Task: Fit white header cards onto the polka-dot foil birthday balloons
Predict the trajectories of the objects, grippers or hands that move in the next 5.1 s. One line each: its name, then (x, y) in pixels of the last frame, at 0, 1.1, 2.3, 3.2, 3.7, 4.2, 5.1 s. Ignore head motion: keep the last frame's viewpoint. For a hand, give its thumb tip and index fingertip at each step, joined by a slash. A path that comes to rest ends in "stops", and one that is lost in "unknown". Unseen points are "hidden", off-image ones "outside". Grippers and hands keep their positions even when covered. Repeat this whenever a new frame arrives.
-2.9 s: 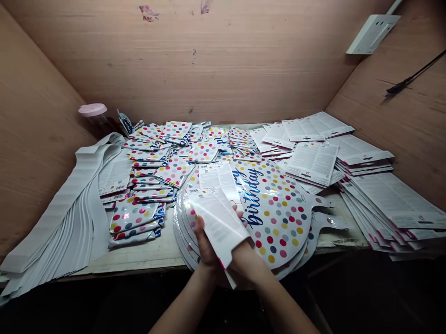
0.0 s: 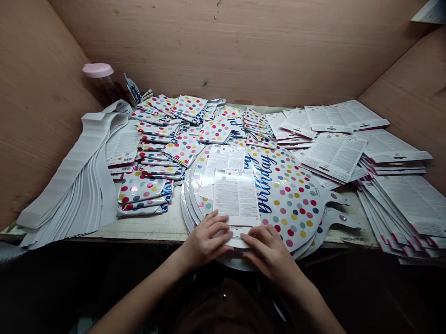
white printed card sleeve: (236, 204) outside (413, 194) stops
white printed card sleeve: (226, 159) (225, 171) (204, 186) (181, 212) (154, 200) (117, 184) (177, 195)
folded polka-dot foil balloon: (215, 133) (215, 133) (215, 133) (215, 133) (213, 135) (216, 183) hidden
left hand: (231, 246)/(234, 236) (221, 180)/(201, 170) (217, 224)/(212, 221) unknown
right hand: (251, 250)/(246, 240) outside (238, 211)/(236, 205) (234, 205)/(220, 199) (206, 144)/(205, 129) (226, 178)/(202, 157) (230, 231)/(218, 207)

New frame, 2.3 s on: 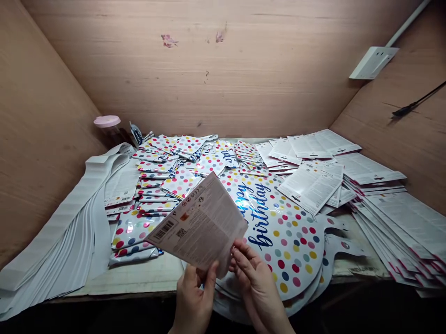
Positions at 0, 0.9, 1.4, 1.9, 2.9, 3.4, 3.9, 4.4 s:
white printed card sleeve: (201, 225) (178, 259) (151, 249) (118, 238) (175, 242) (222, 255) (239, 242) (232, 244)
folded polka-dot foil balloon: (211, 164) (211, 164) (208, 168) (212, 223) hidden hidden hidden hidden
right hand: (236, 250)/(235, 242) (231, 245)/(218, 237) (202, 177)/(200, 163) (221, 217)/(198, 200) (230, 275)/(216, 246) (233, 283)/(220, 261) (246, 314)/(233, 292) (254, 260)/(250, 259)

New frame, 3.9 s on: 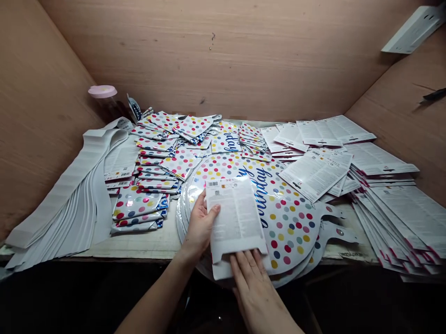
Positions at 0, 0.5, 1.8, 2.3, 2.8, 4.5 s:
left hand: (221, 203)/(208, 185) (231, 239)/(239, 225) (232, 239)/(239, 224) (232, 244)/(238, 243) (220, 259)/(225, 260) (201, 206)/(186, 193)
right hand: (236, 283)/(225, 264) (249, 238)/(245, 238) (248, 234)/(245, 239) (268, 290)/(276, 294) (246, 258)/(243, 263) (299, 220)/(293, 202)

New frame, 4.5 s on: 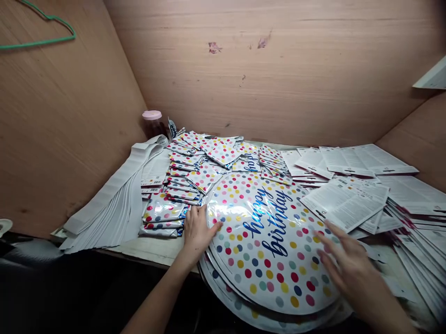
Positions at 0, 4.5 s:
left hand: (219, 220)/(206, 205) (187, 226)/(183, 221)
right hand: (325, 252)/(317, 231) (274, 242)/(288, 219)

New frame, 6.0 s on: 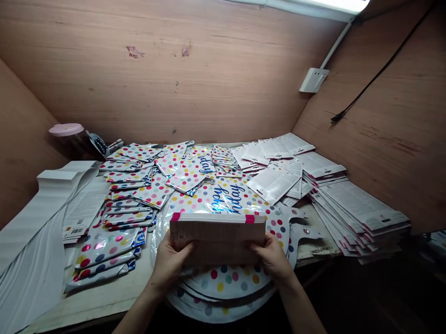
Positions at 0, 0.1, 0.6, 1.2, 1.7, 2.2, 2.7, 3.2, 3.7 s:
stack of white and pink card sleeves: (218, 238) (218, 240) (227, 245) (265, 260) (261, 298) (253, 307) (270, 313) (284, 327) (263, 311)
left hand: (196, 240)/(186, 227) (196, 241)/(186, 228) (205, 241)/(193, 224) (244, 260)/(229, 240) (244, 297)/(226, 268) (246, 320)/(217, 275) (256, 311)/(227, 271) (254, 305)/(232, 269) (248, 305)/(223, 270)
right hand: (245, 244)/(244, 233) (247, 246)/(245, 235) (264, 260)/(248, 240) (316, 285)/(304, 263) (308, 309)/(301, 290) (298, 304)/(298, 294) (326, 326)/(308, 308) unknown

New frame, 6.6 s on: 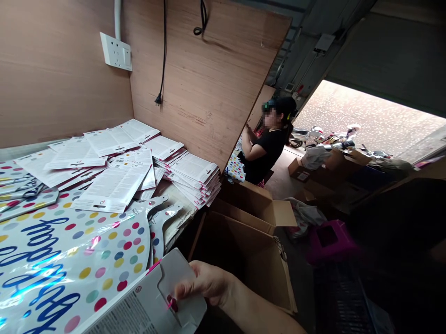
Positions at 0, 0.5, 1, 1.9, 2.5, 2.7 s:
stack of white and pink card sleeves: (143, 306) (132, 301) (117, 329) outside outside outside
right hand: (174, 310)/(163, 293) (162, 290)/(168, 285) (192, 261)/(190, 265) (152, 299)/(154, 294) (167, 292)/(169, 287) (164, 288)/(167, 285)

